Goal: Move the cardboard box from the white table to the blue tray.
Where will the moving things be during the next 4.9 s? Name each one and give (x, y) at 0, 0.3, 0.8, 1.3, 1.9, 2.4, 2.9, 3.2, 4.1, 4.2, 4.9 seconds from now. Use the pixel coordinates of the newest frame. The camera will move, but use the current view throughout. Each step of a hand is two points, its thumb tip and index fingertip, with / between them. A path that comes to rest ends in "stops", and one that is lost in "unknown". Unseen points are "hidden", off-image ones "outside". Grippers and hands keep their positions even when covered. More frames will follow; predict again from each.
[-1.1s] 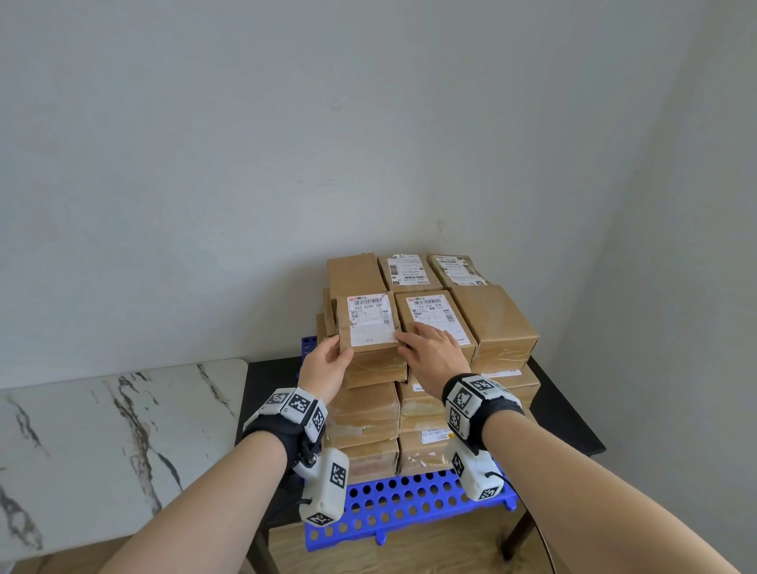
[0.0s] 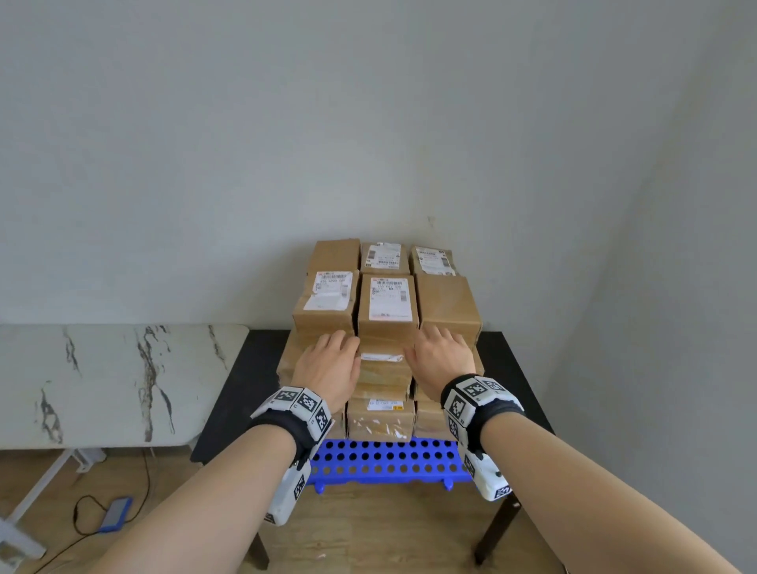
left hand: (357, 354)/(357, 338) (362, 362)/(365, 351) (346, 326)/(356, 335) (347, 325)/(362, 332) (347, 337)/(360, 344) (336, 372)/(351, 379) (337, 370)/(354, 372) (339, 406)/(355, 409) (341, 414)/(357, 419) (343, 415)/(357, 420) (345, 400)/(336, 418)
right hand: (406, 343)/(416, 340) (415, 368)/(415, 363) (434, 354)/(414, 338) (431, 352)/(411, 340) (429, 365)/(407, 350) (431, 397)/(408, 387) (431, 397)/(407, 383) (423, 408)/(410, 405) (428, 432)/(407, 426) (427, 432)/(406, 425) (405, 400)/(412, 416)

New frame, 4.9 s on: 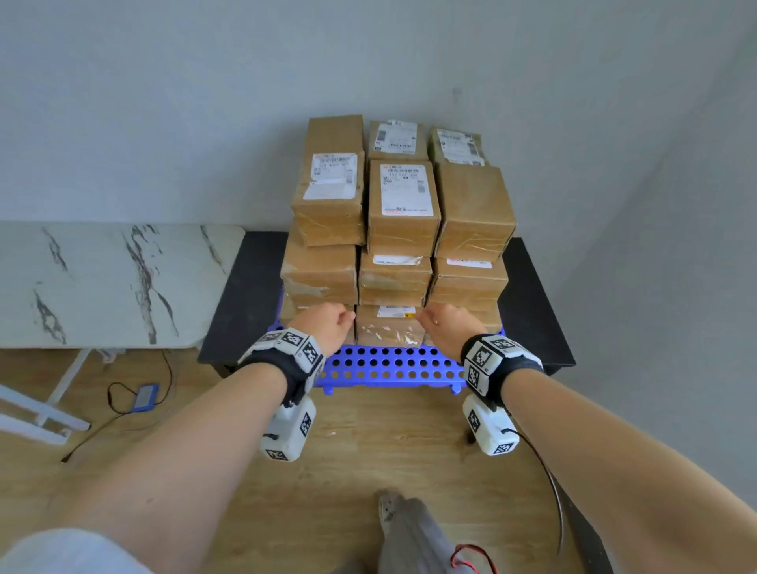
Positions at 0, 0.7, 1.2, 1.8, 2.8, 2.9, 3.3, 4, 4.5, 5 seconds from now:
left hand: (353, 310)/(343, 328) (289, 235)/(281, 240) (230, 233)/(234, 236) (189, 194)/(197, 199) (287, 157)/(297, 165) (296, 154)/(303, 161) (306, 155)/(308, 164) (294, 186)/(295, 193) (307, 193)/(309, 200) (286, 215)/(283, 223)
right hand: (419, 311)/(426, 326) (354, 240)/(359, 239) (299, 240)/(313, 238) (222, 212)/(246, 220) (283, 197)/(294, 182) (289, 199)/(301, 182) (291, 204)/(307, 184) (275, 233)/(288, 220) (285, 241)/(302, 225) (271, 262)/(283, 247)

